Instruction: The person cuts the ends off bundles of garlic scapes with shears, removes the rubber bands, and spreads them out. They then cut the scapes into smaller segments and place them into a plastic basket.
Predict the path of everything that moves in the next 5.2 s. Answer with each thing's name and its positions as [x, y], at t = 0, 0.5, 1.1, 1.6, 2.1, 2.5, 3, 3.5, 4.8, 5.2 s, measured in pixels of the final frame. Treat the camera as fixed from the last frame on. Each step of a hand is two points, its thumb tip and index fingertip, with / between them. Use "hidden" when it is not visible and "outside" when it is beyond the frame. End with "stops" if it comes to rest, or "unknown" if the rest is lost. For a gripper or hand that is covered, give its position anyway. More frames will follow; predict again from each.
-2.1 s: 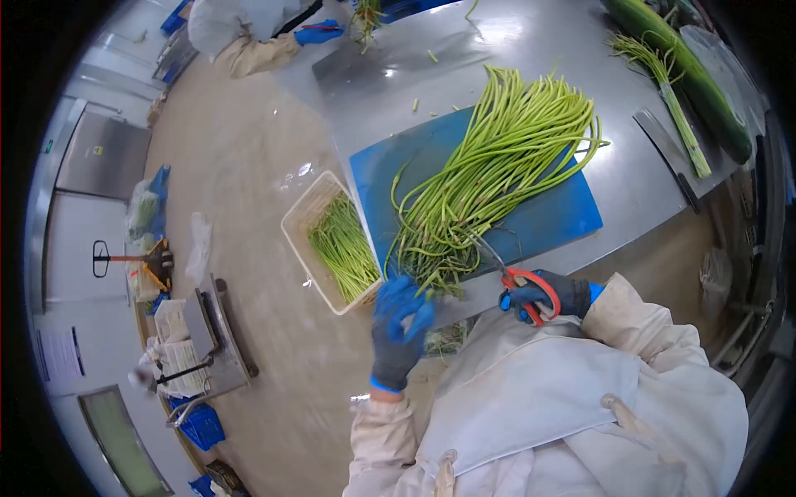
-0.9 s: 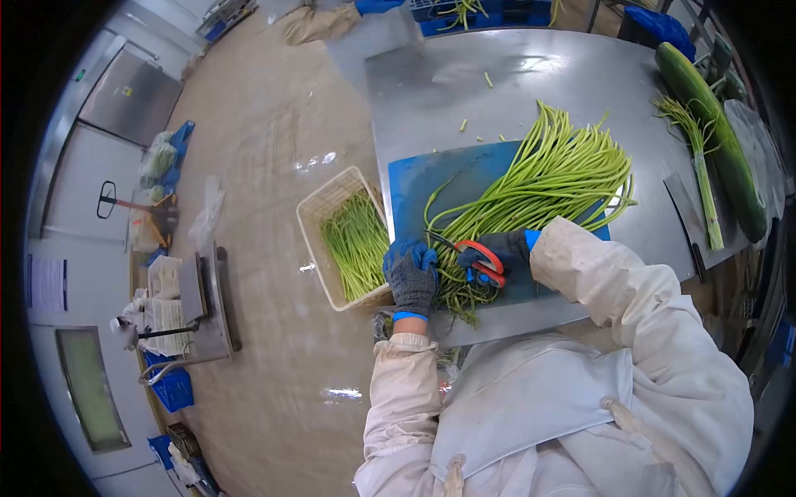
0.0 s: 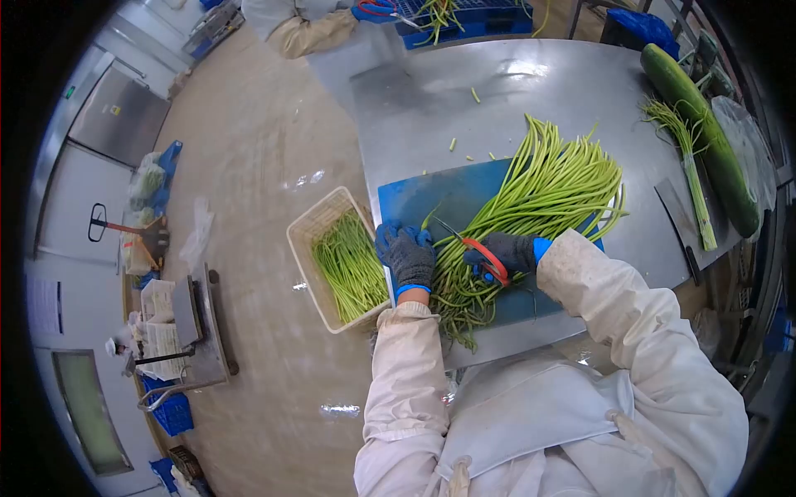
red-handled shears: [473, 247] [475, 242] [493, 306] [484, 317] [472, 293] [480, 363] [446, 364] [500, 357] [469, 336] [481, 358]
bunch of long green garlic scapes: [527, 211] [526, 216] [518, 230] [520, 228] [516, 223] [515, 223] [515, 223] [515, 223] [515, 223] [519, 217]
left hand: [426, 235]/[414, 232] [414, 235]/[403, 229] [410, 289]/[399, 274] [394, 272]/[393, 262] [382, 283]/[379, 268] [383, 358]/[370, 353] [405, 359]/[398, 361] [388, 350]/[372, 341] [413, 306]/[408, 281] [427, 307]/[425, 295]
right hand: [463, 260]/[481, 273] [467, 257]/[471, 260] [487, 311]/[485, 320] [478, 324]/[478, 335] [467, 313]/[467, 314] [477, 383]/[486, 378] [447, 378]/[464, 368] [497, 373]/[495, 381] [471, 336]/[460, 353] [478, 353]/[471, 376]

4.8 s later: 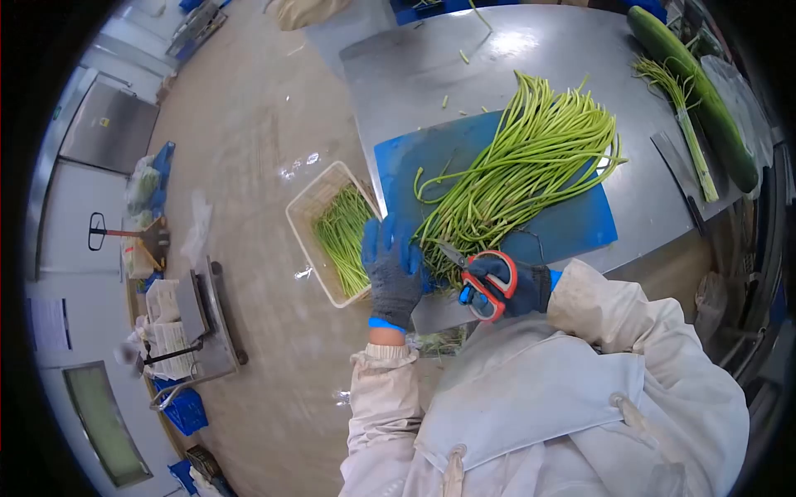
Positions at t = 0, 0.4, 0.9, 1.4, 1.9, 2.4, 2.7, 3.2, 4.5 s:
red-handled shears: [476, 275] [490, 297] [489, 301] [487, 299] [479, 261] [473, 258] [476, 257] [471, 260] [522, 208]
bunch of long green garlic scapes: [517, 173] [517, 170] [520, 170] [519, 173] [520, 171] [520, 170] [521, 171] [520, 171] [530, 151]
left hand: [416, 251]/[408, 224] [431, 253]/[428, 240] [430, 249]/[430, 237] [432, 270]/[429, 257] [436, 240]/[429, 225] [433, 230]/[422, 221] [435, 231]/[426, 225] [434, 238]/[423, 231] [438, 157]/[429, 147]
right hand: [478, 273]/[468, 296] [487, 291]/[482, 318] [484, 291]/[475, 322] [483, 299]/[478, 315] [471, 258]/[474, 281] [462, 274]/[469, 278] [464, 257]/[477, 277] [459, 261]/[469, 280] [518, 198]/[515, 218]

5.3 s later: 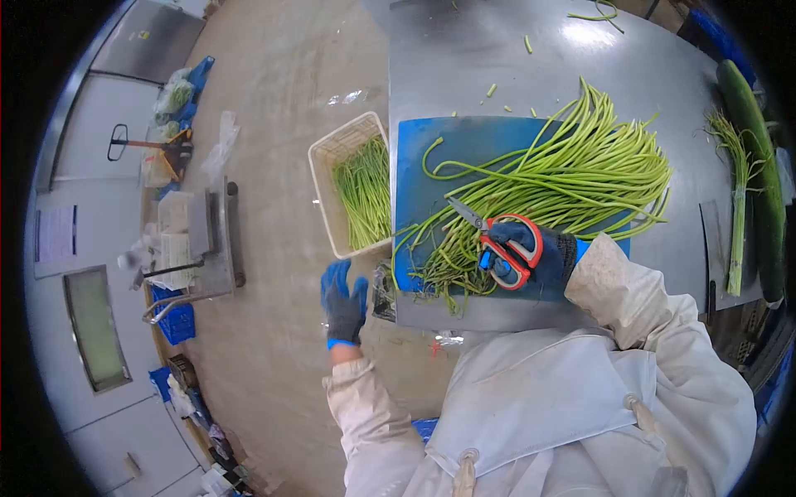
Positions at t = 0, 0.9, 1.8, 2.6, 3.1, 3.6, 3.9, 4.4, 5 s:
red-handled shears: [498, 240] [514, 210] [489, 247] [541, 265] [556, 265] [523, 256] [502, 248] [562, 275] [543, 277]
bunch of long green garlic scapes: [547, 189] [547, 189] [553, 192] [563, 187] stops
left hand: [365, 285]/[351, 269] [426, 206]/[427, 194] [437, 221]/[432, 212] [456, 216]/[451, 201] [482, 201]/[477, 184] [452, 203]/[447, 193] [449, 212]/[443, 206] [475, 220]/[469, 208] [455, 190]/[452, 182]
right hand: [494, 232]/[494, 249] [509, 191]/[500, 210] [474, 255]/[480, 265] [541, 265]/[524, 290] [556, 262]/[537, 284] [511, 254]/[517, 281] [489, 247]/[499, 274] [567, 265]/[547, 289] [543, 270]/[529, 301]

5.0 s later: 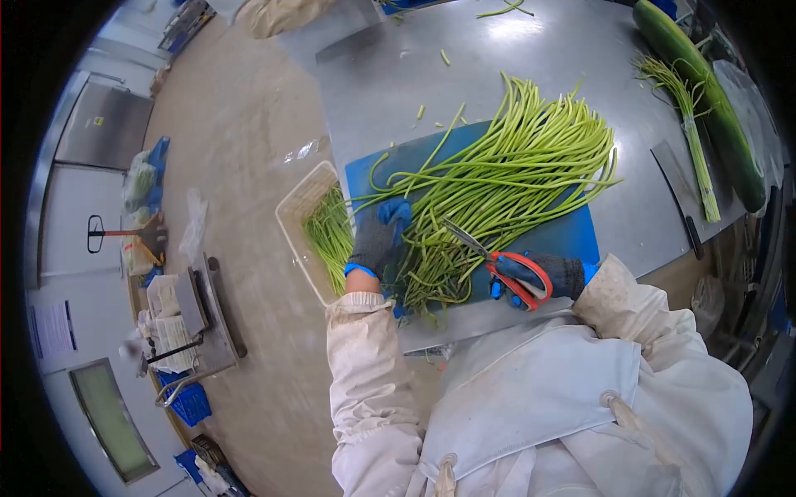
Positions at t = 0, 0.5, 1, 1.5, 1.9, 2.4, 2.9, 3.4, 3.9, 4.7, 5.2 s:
red-handled shears: [502, 267] [507, 267] [470, 244] [463, 256] [503, 267] [465, 295] [485, 289] [500, 279] [502, 273] [531, 237] [536, 253]
left hand: [405, 214]/[402, 207] [401, 221]/[388, 225] [390, 203]/[376, 202] [384, 196]/[375, 191] [392, 241]/[382, 230] [368, 286]/[363, 285] [365, 295]/[353, 287] [419, 256]/[410, 249] [398, 275]/[390, 270] [425, 190]/[425, 178] [463, 207]/[461, 197]
right hand: [499, 261]/[498, 294] [503, 261]/[502, 288] [483, 256]/[498, 242] [465, 264]/[487, 254] [494, 282]/[498, 291] [455, 281]/[458, 310] [479, 272]/[477, 299] [494, 263]/[489, 292] [497, 264]/[498, 287] [536, 238]/[517, 232] [537, 242]/[522, 254]

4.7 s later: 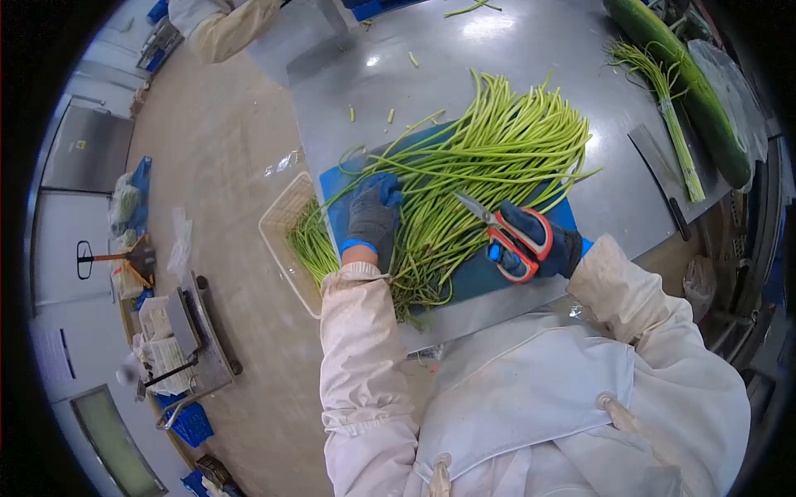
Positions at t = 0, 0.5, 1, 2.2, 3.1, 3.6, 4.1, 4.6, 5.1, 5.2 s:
red-handled shears: [506, 232] [514, 248] [515, 227] [490, 247] [507, 255] [503, 265] [483, 254] [450, 218] [431, 244] [438, 243]
bunch of long green garlic scapes: [479, 173] [489, 169] [491, 159] [489, 165] [480, 168] [474, 171] stops
left hand: [398, 194]/[398, 182] [437, 208]/[434, 198] [449, 206]/[430, 192] [416, 267]/[404, 251] [430, 225]/[424, 217] [402, 253]/[399, 246] [385, 279]/[382, 267] [340, 302]/[327, 284] [383, 237]/[383, 225] [379, 239]/[379, 229]
right hand: [511, 233]/[492, 228] [513, 237]/[499, 250] [521, 201]/[508, 226] [484, 251]/[493, 273] [511, 235]/[498, 267] [499, 254]/[493, 286] [477, 254]/[483, 278] [447, 196]/[447, 231] [436, 248]/[432, 255] [437, 228]/[434, 251]

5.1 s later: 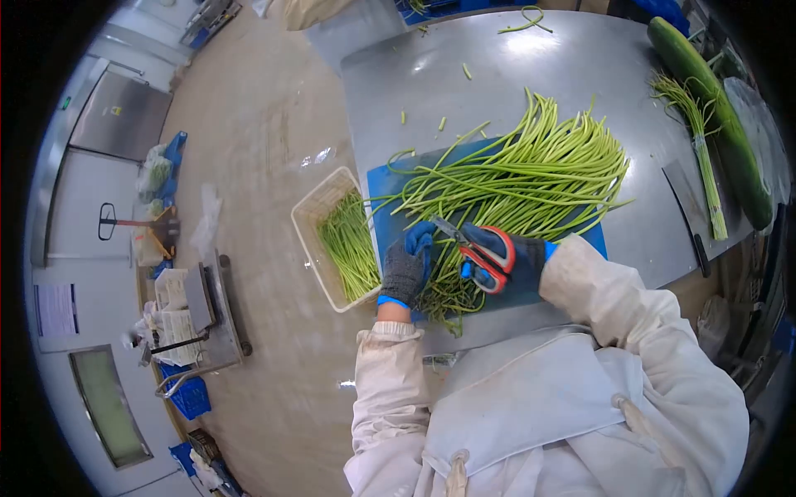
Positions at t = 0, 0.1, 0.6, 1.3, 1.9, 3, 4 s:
red-handled shears: [476, 251] [480, 251] [482, 256] [494, 267] [493, 276] [485, 279] [483, 279]
bunch of long green garlic scapes: [516, 188] [516, 188] [516, 189] [518, 190] [516, 193] [512, 194] [504, 204]
left hand: [426, 239]/[427, 228] [422, 241]/[422, 231] [436, 251]/[424, 231] [440, 255]/[430, 245] [442, 259]/[428, 242] [437, 256]/[429, 252] [348, 362]/[330, 354]
right hand: [481, 255]/[475, 262] [481, 237]/[475, 259] [481, 245]/[478, 267] [491, 252]/[491, 284] [487, 261]/[488, 295] [477, 298]/[471, 274] [467, 275]/[483, 295]

